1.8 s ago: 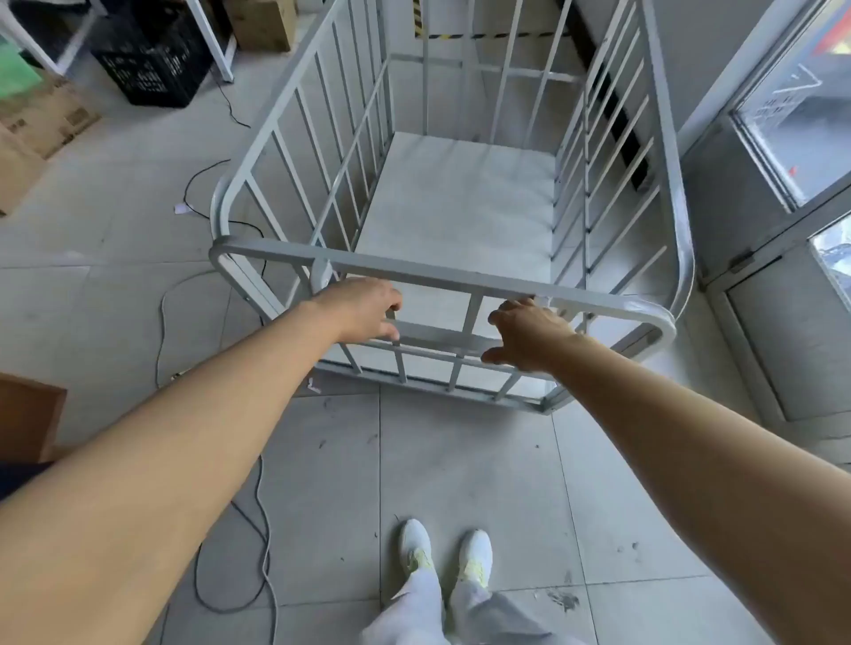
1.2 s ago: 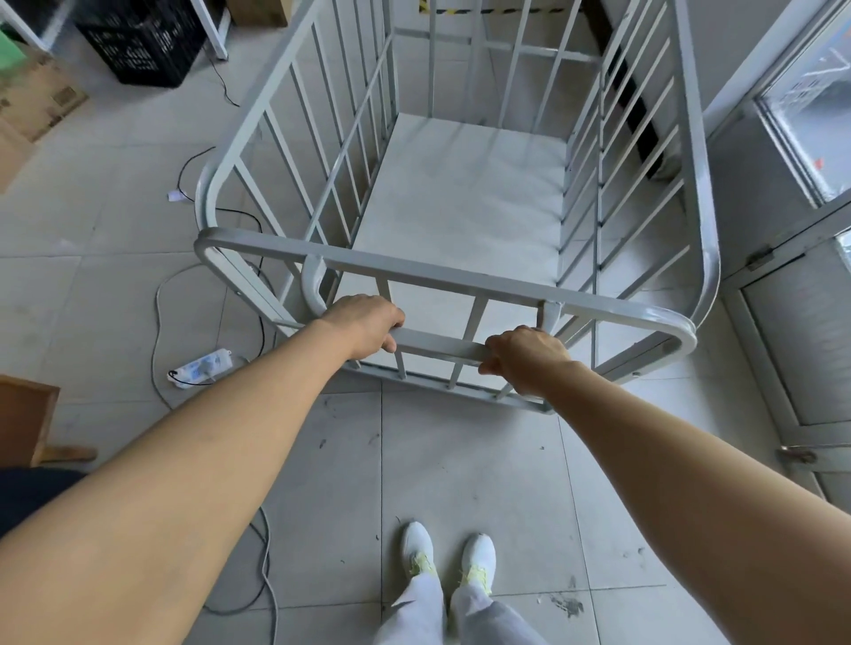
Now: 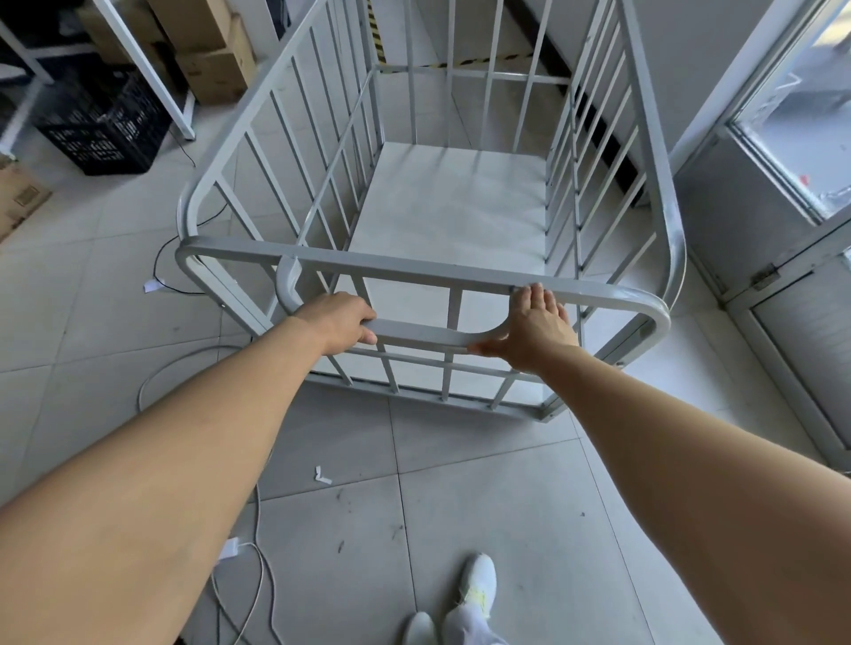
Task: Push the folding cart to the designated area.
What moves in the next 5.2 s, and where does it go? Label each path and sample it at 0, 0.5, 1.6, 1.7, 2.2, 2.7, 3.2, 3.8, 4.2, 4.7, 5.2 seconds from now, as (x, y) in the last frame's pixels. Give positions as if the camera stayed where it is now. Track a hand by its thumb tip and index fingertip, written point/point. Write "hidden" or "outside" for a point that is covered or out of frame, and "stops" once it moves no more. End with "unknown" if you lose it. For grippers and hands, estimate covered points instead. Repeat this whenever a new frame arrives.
gray metal folding cage cart: (445, 213) (456, 154) (550, 48) (555, 40) (575, 1) outside outside outside outside outside outside
left hand: (374, 335)/(355, 335) (400, 273)/(383, 272) (536, 157)/(522, 157) (547, 148)/(530, 149) (570, 100)/(550, 103) (569, 55)/(554, 59) (538, 21)/(526, 24) outside outside outside outside
right hand: (468, 346)/(530, 280) (483, 275)/(535, 220) (598, 154)/(618, 112) (608, 144)/(625, 101) (625, 93)/(633, 55) (619, 47)/(624, 16) (586, 13)/outside outside outside outside outside

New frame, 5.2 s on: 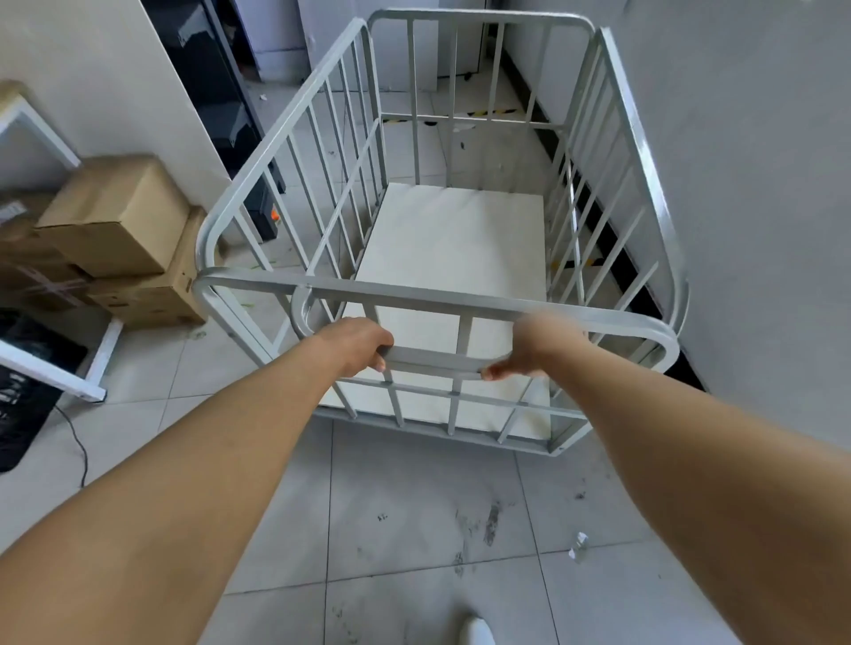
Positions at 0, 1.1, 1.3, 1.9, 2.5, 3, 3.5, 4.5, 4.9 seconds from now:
gray metal folding cage cart: (452, 239) (407, 133) (415, 117) (459, 86) (490, 66) (485, 47) (475, 33) (441, 47) (457, 66)
left hand: (365, 351)/(373, 359) (355, 226)/(341, 218) (371, 210)/(359, 202) (436, 174)/(420, 158) (481, 142)/(464, 137) (465, 112)/(451, 109) (446, 96)/(434, 95) (391, 116)/(387, 104) (417, 140)/(404, 138)
right hand: (478, 375)/(533, 362) (428, 239)/(474, 218) (443, 223)/(489, 200) (500, 181)/(540, 150) (537, 148)/(568, 117) (518, 117)/(547, 91) (496, 99)/(526, 79) (445, 116)/(483, 92) (475, 141)/(512, 112)

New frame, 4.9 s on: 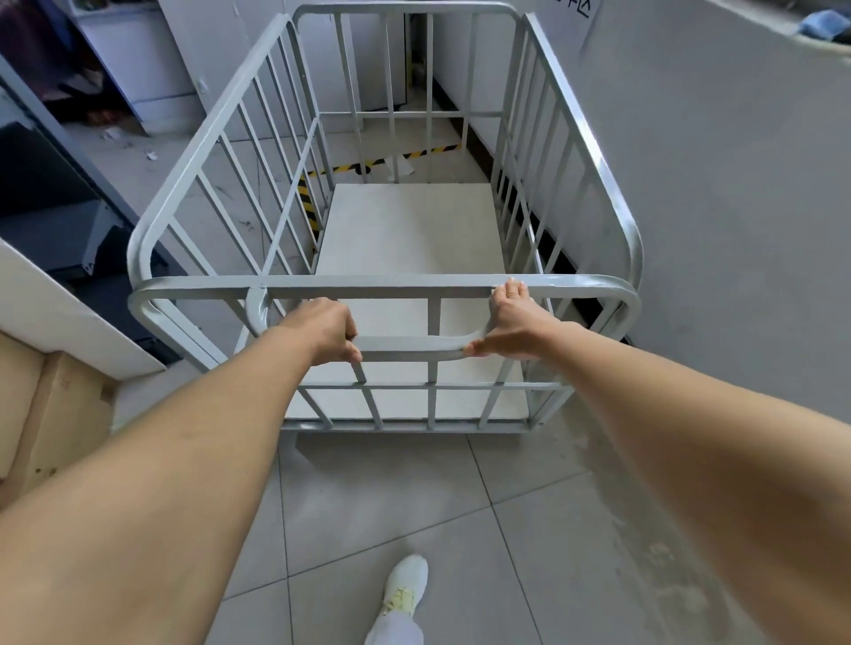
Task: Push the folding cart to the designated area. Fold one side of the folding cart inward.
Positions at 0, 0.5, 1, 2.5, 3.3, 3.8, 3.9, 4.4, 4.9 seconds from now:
gray metal folding cage cart: (408, 229) (474, 224) (530, 186) (424, 117) (517, 96) (508, 92) (510, 92) (511, 95) (515, 104)
left hand: (360, 357)/(337, 357) (501, 346)/(473, 340) (532, 289)/(505, 289) (371, 182)/(371, 184) (576, 139)/(554, 135) (560, 123)/(536, 125) (556, 124)/(531, 129) (551, 144)/(530, 172) (552, 146)/(526, 172)
right hand: (457, 349)/(503, 279) (589, 328)/(604, 259) (608, 269)/(618, 211) (475, 168)/(479, 163) (592, 133)/(585, 133) (575, 114)/(569, 114) (567, 115)/(563, 116) (561, 128)/(553, 124) (564, 129)/(558, 127)

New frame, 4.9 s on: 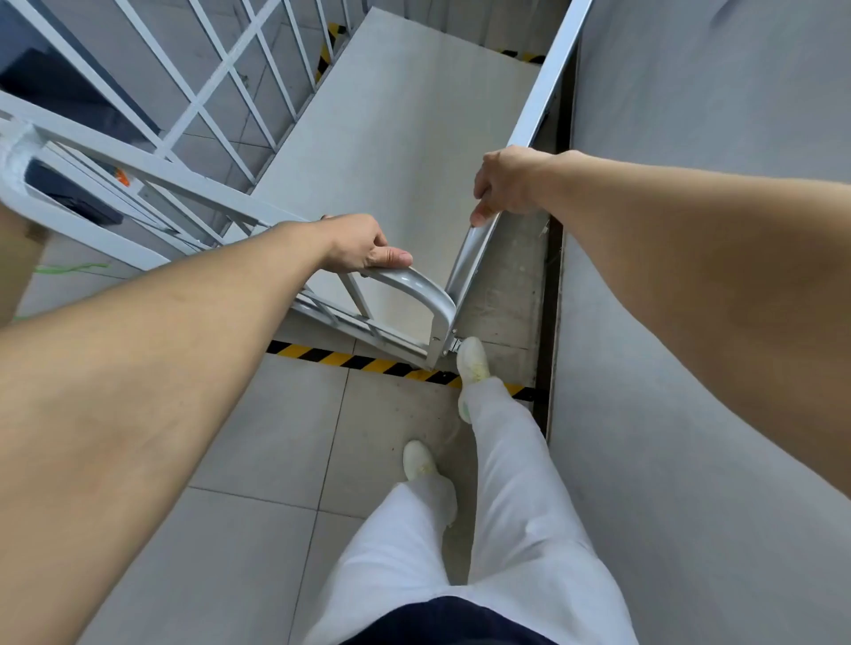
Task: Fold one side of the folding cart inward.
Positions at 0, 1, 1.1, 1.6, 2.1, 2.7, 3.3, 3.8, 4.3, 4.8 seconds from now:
gray metal folding cage cart: (392, 153) (387, 154) (390, 147) (403, 128) (393, 147) (381, 157) (385, 131) (398, 128) (394, 136) (389, 134)
left hand: (414, 255)/(366, 273) (407, 256)/(364, 276) (407, 255)/(363, 274) (413, 255)/(369, 278) (409, 259)/(367, 278) (409, 266)/(364, 285) (403, 263)/(360, 280) (402, 262)/(364, 282) (394, 264)/(362, 287) (393, 264)/(361, 286)
right hand: (465, 226)/(483, 205) (454, 232)/(481, 210) (456, 231)/(485, 209) (459, 227)/(486, 206) (460, 232)/(482, 213) (458, 237)/(480, 219) (454, 242)/(477, 213) (455, 236)/(477, 209) (447, 241)/(473, 215) (447, 238)/(470, 216)

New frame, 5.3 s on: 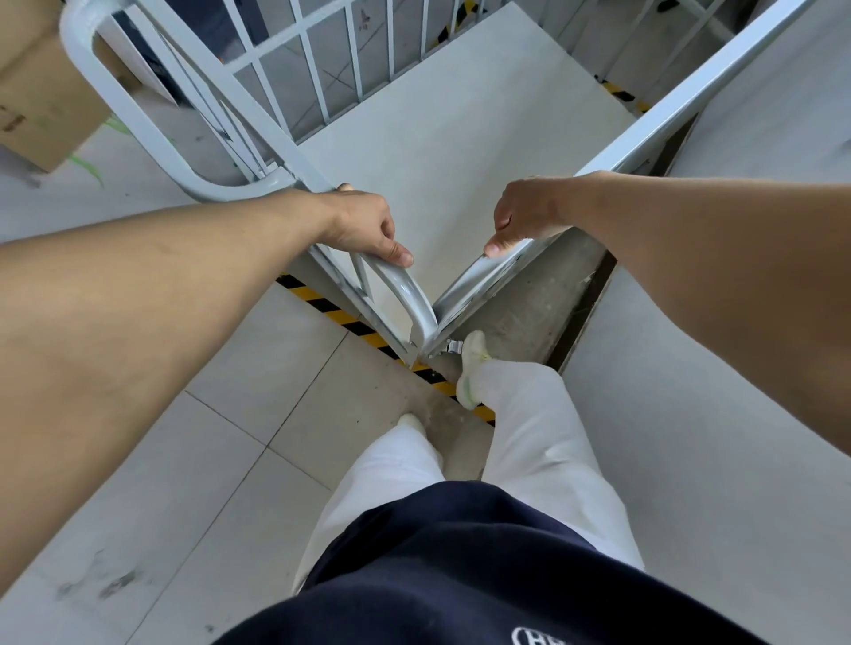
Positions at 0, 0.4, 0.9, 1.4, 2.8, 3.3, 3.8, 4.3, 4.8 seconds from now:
gray metal folding cage cart: (452, 146) (457, 143) (475, 143) (489, 125) (486, 95) (469, 91) (462, 102) (462, 130) (462, 130)
left hand: (415, 255)/(369, 258) (423, 258)/(379, 264) (432, 248)/(388, 254) (433, 244)/(395, 253) (408, 238)/(367, 239) (404, 236)/(366, 236) (406, 231)/(363, 234) (272, 117)/(292, 117) outside
right hand: (477, 249)/(507, 242) (488, 251)/(513, 244) (497, 242)/(524, 237) (501, 240)/(529, 234) (474, 226)/(507, 221) (466, 223)/(492, 227) (427, 240)/(449, 247) (308, 162)/(339, 163) outside

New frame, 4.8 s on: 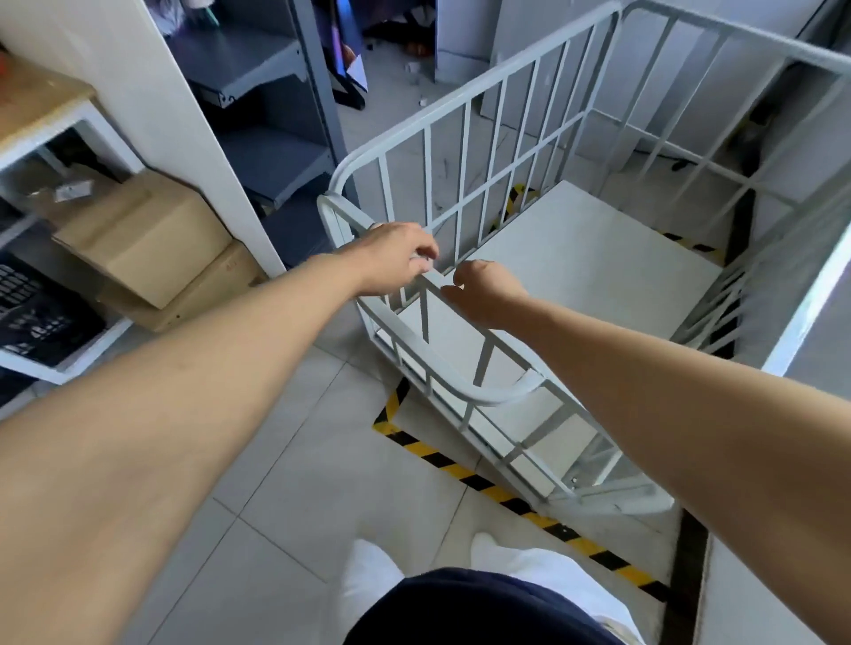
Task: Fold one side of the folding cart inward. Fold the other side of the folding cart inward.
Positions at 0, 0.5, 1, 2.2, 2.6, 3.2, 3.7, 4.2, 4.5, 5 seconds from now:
gray metal folding cage cart: (572, 286) (572, 286) (572, 286) (572, 286) (572, 286) (572, 286) (553, 275) (544, 273) (547, 280) (545, 290)
left hand: (430, 257)/(436, 251) (306, 172)/(322, 174) (316, 100)/(329, 108) (459, 97)/(470, 110) (504, 92)/(512, 109) (518, 75)/(522, 91) (440, 73)/(448, 93) (441, 98)/(439, 110) (436, 106)/(434, 117) (432, 124)/(431, 135)
right hand: (444, 283)/(459, 284) (314, 189)/(338, 203) (332, 133)/(353, 146) (436, 110)/(450, 131) (482, 105)/(488, 128) (506, 91)/(502, 114) (433, 78)/(421, 99) (404, 103)/(403, 117) (400, 125)/(401, 131) (391, 142)/(397, 149)

